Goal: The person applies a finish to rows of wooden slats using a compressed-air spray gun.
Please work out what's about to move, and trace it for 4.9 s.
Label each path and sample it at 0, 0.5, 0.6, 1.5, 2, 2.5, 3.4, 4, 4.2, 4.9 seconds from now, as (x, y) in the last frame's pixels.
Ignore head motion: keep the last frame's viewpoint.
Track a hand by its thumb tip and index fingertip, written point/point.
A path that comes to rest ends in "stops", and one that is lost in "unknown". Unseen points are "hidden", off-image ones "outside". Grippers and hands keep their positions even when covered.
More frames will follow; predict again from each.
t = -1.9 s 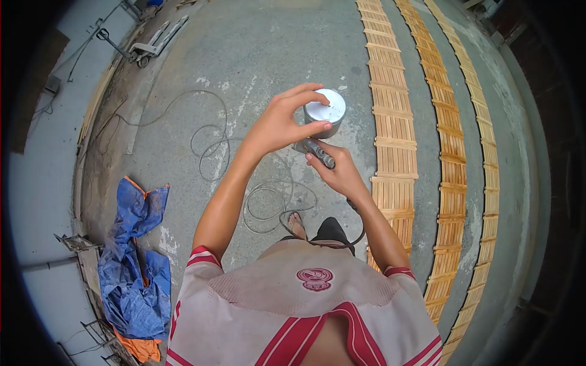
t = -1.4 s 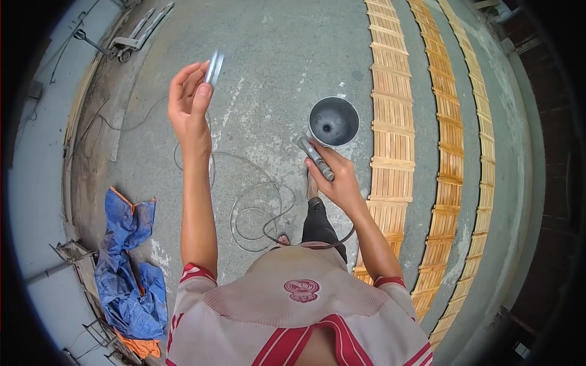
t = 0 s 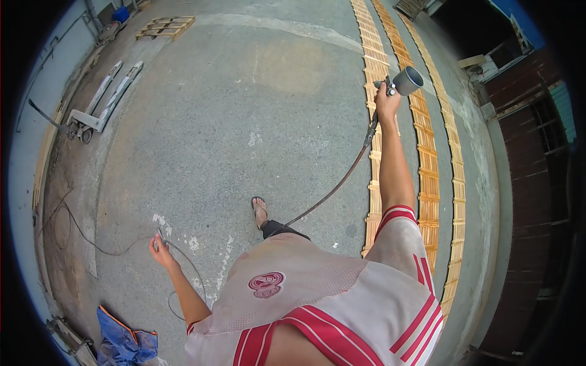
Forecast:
metal spray gun with cup: (394, 88) (342, 15) (334, 7) outside outside outside outside outside outside outside
round metal cup lid: (157, 243) (193, 229) (186, 210) (189, 39) (192, 10) outside hidden hidden hidden outside
long dark air hose: (334, 188) (296, 97) (289, 83) outside outside outside outside outside outside outside
left hand: (157, 236)/(155, 238) (186, 216)/(188, 229) (181, 198)/(182, 211) (192, 33)/(187, 41) (192, 39)/(190, 47) outside outside outside outside outside
right hand: (382, 82)/(378, 87) (332, 14)/(332, 18) (325, 6)/(324, 10) outside outside outside outside outside outside outside

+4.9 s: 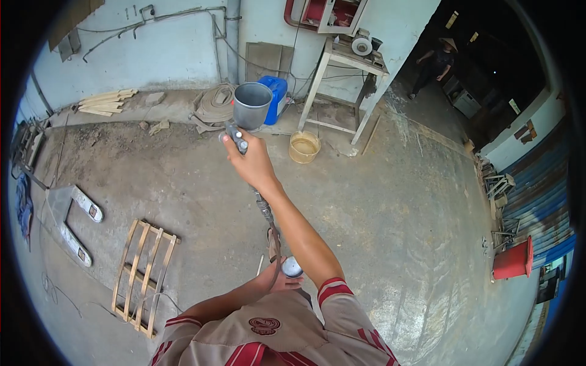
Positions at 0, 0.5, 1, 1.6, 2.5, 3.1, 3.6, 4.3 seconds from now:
metal spray gun with cup: (242, 125) (228, 58) (236, 83) (243, 111) (235, 133) (239, 133) stops
round metal cup lid: (292, 266) (256, 160) (208, 134) (213, 119) (211, 110) (215, 116) stops
long dark air hose: (277, 256) (256, 156) (224, 97) (229, 132) (242, 161) (244, 166) stops
left hand: (284, 256)/(300, 265) (248, 155)/(262, 162) (202, 131)/(209, 137) (207, 120)/(215, 119) (208, 112)/(212, 108) (212, 118)/(215, 113) (213, 119)/(212, 112) (210, 118)/(209, 113)
right hand: (225, 137)/(229, 139) (221, 65)/(222, 62) (229, 86)/(232, 82) (236, 115)/(239, 111) (232, 137)/(232, 135) (236, 137)/(236, 136) stops

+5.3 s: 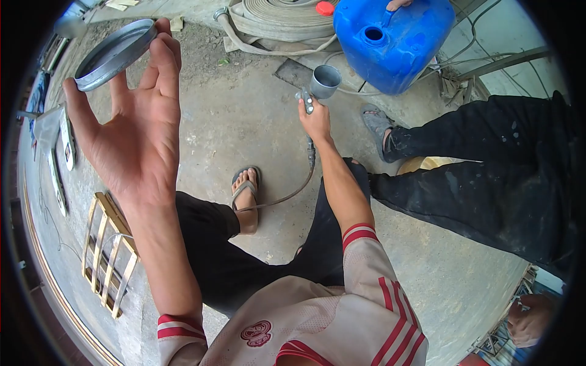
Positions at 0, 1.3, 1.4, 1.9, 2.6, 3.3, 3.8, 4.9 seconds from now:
metal spray gun with cup: (314, 94) (308, 94) (308, 95) (311, 97) (307, 106) stops
round metal cup lid: (115, 54) (120, 45) (121, 44) (119, 46) (118, 40) (123, 36) (122, 38) (126, 28)
long dark air hose: (288, 197) (289, 195) (289, 196) (291, 199) (287, 212) (288, 210) stops
left hand: (68, 101)/(123, 30) (73, 81)/(126, 25) (73, 80)/(128, 24) (75, 80)/(126, 25) (73, 80)/(126, 20) (77, 76)/(132, 17) (76, 80)/(131, 17) (82, 62)/(142, 7)
right hand: (300, 100)/(303, 101) (295, 100)/(298, 102) (295, 101)/(298, 103) (297, 104)/(300, 107) (293, 112)/(296, 119) stops

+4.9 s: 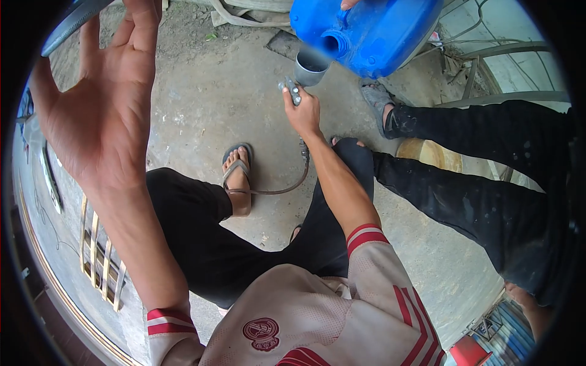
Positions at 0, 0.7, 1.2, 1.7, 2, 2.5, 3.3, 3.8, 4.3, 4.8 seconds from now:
metal spray gun with cup: (300, 83) (299, 86) (299, 84) (300, 84) (299, 84) (299, 83) (297, 86) (298, 85) (305, 81) (318, 73)
round metal cup lid: hidden hidden (59, 50) (75, 41) (77, 36) (78, 32) outside (95, 4) (92, 4) (87, 21)
right hand: (286, 89)/(289, 91) (284, 90)/(288, 93) (285, 89)/(289, 91) (286, 89)/(288, 92) (284, 89)/(286, 91) (283, 90)/(286, 91) (284, 94)/(287, 92) (285, 92)/(288, 92) (290, 88)/(293, 87) (302, 79)/(305, 78)

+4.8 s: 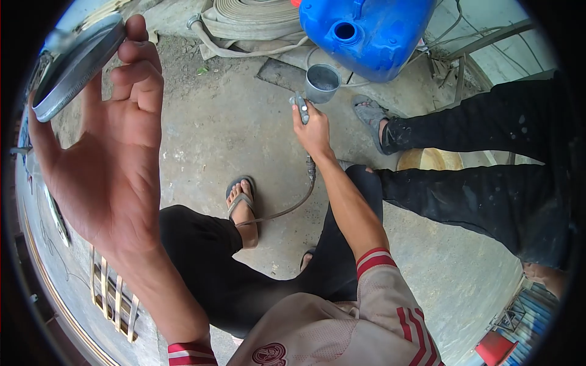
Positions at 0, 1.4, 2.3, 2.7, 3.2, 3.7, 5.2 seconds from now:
metal spray gun with cup: (309, 99) (299, 31) hidden hidden hidden hidden hidden
round metal cup lid: (79, 69) (154, 34) hidden hidden hidden hidden hidden
long dark air hose: (291, 209) (279, 167) hidden hidden hidden hidden hidden
left hand: (39, 112)/(115, 27) (99, 51)/(175, 21) unknown
right hand: (294, 107)/(297, 105) (279, 40)/(285, 46) unknown

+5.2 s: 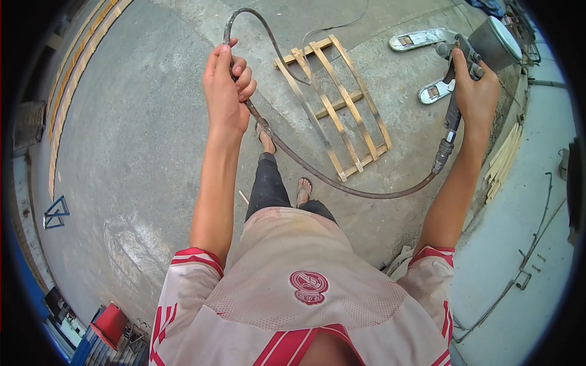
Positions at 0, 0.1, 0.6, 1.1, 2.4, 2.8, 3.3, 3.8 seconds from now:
metal spray gun with cup: (474, 58) (451, 12) hidden hidden hidden hidden hidden hidden
round metal cup lid: (504, 38) outside hidden hidden hidden hidden hidden hidden
long dark air hose: (298, 160) (276, 108) (219, 7) outside hidden hidden hidden hidden
left hand: (223, 47)/(238, 42) (192, 4)/outside outside unknown
right hand: (456, 49)/(462, 57) (426, 4)/(436, 17) unknown

